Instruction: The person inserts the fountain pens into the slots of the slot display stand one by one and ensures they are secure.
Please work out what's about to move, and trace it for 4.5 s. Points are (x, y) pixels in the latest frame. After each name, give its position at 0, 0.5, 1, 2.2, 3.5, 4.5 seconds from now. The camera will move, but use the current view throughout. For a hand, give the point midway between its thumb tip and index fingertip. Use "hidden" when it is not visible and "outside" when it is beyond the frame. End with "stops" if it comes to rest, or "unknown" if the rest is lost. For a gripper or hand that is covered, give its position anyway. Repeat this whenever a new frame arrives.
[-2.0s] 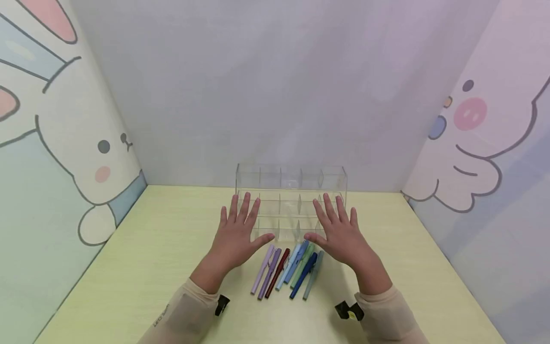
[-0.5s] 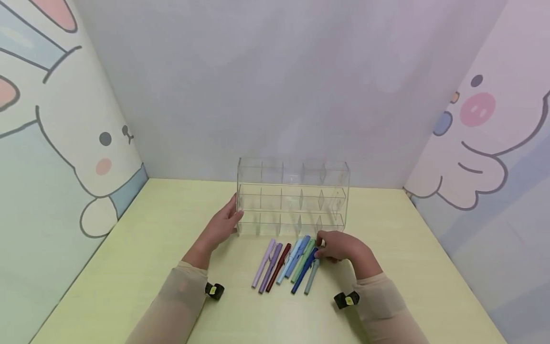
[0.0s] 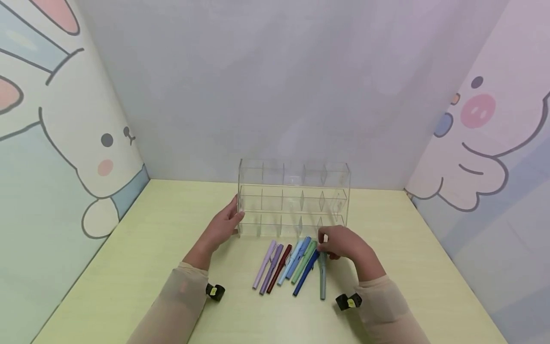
gray-green fountain pen: (323, 274) (329, 254) (322, 221) (303, 154) (283, 169) (283, 168)
right hand: (320, 251) (326, 234) (334, 202) (318, 137) (296, 157) (323, 160)

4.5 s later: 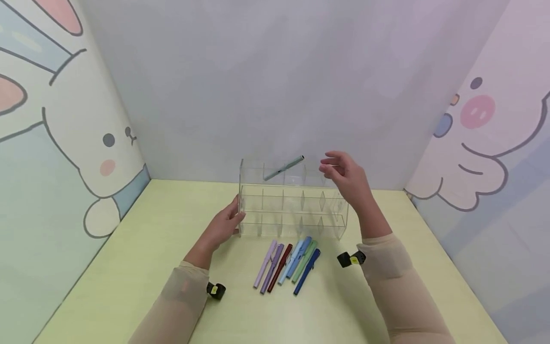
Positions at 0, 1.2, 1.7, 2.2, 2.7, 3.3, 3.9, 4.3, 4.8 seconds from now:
dark blue fountain pen: (307, 271) (307, 271) (306, 271) (306, 270) (310, 267) (319, 252) (327, 214) (331, 180) (329, 157)
right hand: (324, 160) (320, 246) (318, 261) (322, 261) (326, 254) (332, 239) (348, 201) (354, 169) (352, 142)

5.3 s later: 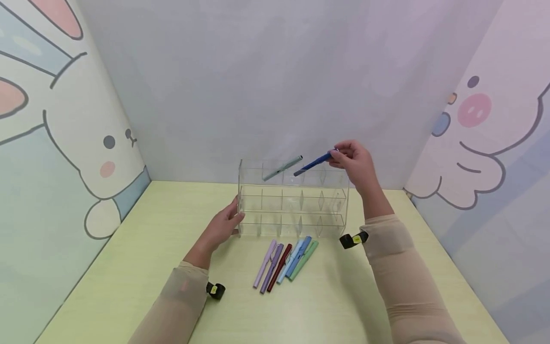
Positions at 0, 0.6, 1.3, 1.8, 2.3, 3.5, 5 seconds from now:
dark blue fountain pen: (315, 162) (304, 169) stops
right hand: (335, 149) (323, 157) (329, 156) (342, 171) (334, 208) (316, 251) (322, 250)

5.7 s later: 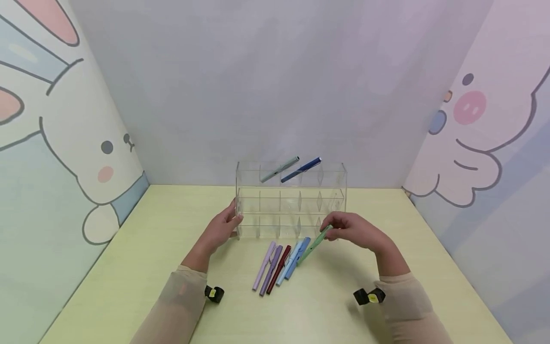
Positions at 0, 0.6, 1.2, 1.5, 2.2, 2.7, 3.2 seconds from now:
light green fountain pen: (315, 246) (338, 177) (341, 160) (332, 167) (320, 170) stops
right hand: (326, 234) (358, 166) (360, 149) (351, 155) (338, 161) (339, 160) (364, 159)

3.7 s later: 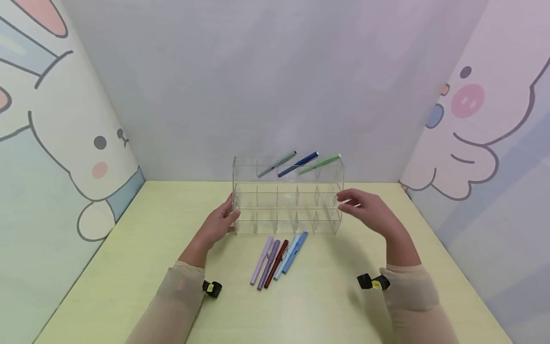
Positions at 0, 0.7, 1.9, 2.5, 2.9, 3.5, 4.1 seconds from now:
medium blue fountain pen: (296, 252) (296, 252) (302, 261) (303, 255) (303, 248) (305, 210) (296, 178)

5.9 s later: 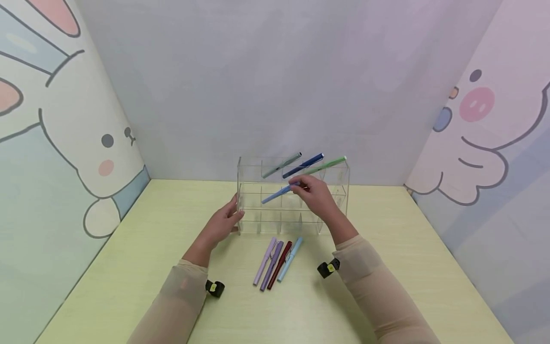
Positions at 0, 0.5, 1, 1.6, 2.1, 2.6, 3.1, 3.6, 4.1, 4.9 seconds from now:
pale blue fountain pen: (290, 260) (290, 260) (290, 260) (290, 260) (291, 266) (291, 265) (297, 259) (302, 247) (316, 209) (322, 182)
right hand: (290, 186) (310, 184) (310, 226) (300, 247) (302, 257) (308, 260) (313, 255) (311, 236) (330, 198) (339, 170)

